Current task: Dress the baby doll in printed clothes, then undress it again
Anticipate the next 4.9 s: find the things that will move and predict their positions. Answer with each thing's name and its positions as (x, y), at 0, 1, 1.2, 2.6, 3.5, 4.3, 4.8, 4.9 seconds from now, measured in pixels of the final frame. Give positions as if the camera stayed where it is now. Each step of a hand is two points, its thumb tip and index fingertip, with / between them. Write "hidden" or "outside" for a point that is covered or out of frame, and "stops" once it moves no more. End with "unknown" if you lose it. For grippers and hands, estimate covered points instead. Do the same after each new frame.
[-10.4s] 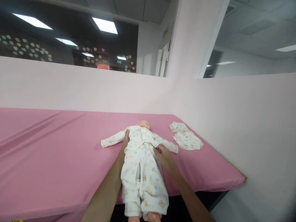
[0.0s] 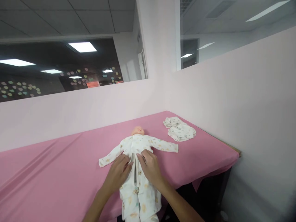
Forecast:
left hand: (131, 161)/(127, 167) (123, 168)/(124, 172) (124, 169)/(124, 172) (138, 135)/(135, 139) (138, 141)/(134, 142) (136, 143)/(132, 143) (133, 142)/(132, 144) (133, 142)/(133, 144)
right hand: (141, 154)/(143, 161) (156, 164)/(158, 169) (155, 162)/(151, 157) (157, 169)/(155, 171) stops

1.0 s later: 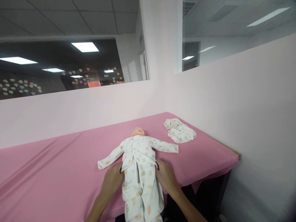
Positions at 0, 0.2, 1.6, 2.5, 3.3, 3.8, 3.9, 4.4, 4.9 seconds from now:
left hand: (123, 168)/(124, 172) (124, 169)/(124, 172) (139, 135)/(135, 139) (138, 142)/(135, 143) (137, 144)/(133, 143) (133, 142)/(132, 144) (133, 142)/(133, 144) (137, 144)/(134, 146) (133, 153)/(129, 152)
right hand: (156, 164)/(158, 169) (155, 162)/(151, 157) (157, 169)/(155, 172) stops

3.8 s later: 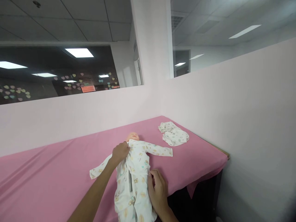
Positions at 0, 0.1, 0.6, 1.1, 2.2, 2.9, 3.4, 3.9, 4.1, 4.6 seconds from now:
printed baby shirt: (135, 154) (135, 154) (135, 154) (135, 155) (135, 155) (136, 155) (135, 155) (130, 153) (132, 154) (129, 154)
left hand: (128, 147)/(127, 149) (128, 147)/(127, 149) (132, 149)/(128, 151) (126, 158)/(123, 158) (126, 157)/(123, 159) (131, 159)/(128, 162) (125, 152)/(124, 153) (109, 150)/(109, 154) (98, 160)/(97, 163) (116, 152)/(116, 150)
right hand: (151, 174)/(149, 177) (151, 174)/(149, 177) (151, 175)/(149, 178) (151, 175)/(149, 177) (151, 174)/(149, 177) (151, 175)/(148, 177) (146, 164)/(144, 166) (145, 144)/(144, 146) (166, 140)/(166, 144) (124, 143)/(125, 144)

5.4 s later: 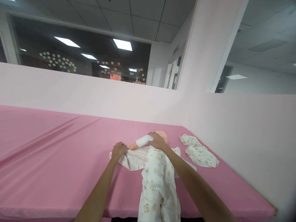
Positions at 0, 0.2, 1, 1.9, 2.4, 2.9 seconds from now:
printed baby shirt: (139, 159) (137, 158) (169, 161) (178, 166) (178, 171) (178, 171)
left hand: (125, 144)/(124, 147) (124, 145)/(122, 148) (130, 136)/(130, 134) (174, 161)/(172, 155) (180, 164)/(175, 156) (181, 163)/(176, 156)
right hand: (149, 141)/(148, 135) (150, 140)/(149, 134) (189, 163)/(192, 164) (191, 161)/(194, 160) (192, 163)/(189, 163) (196, 161)/(192, 163)

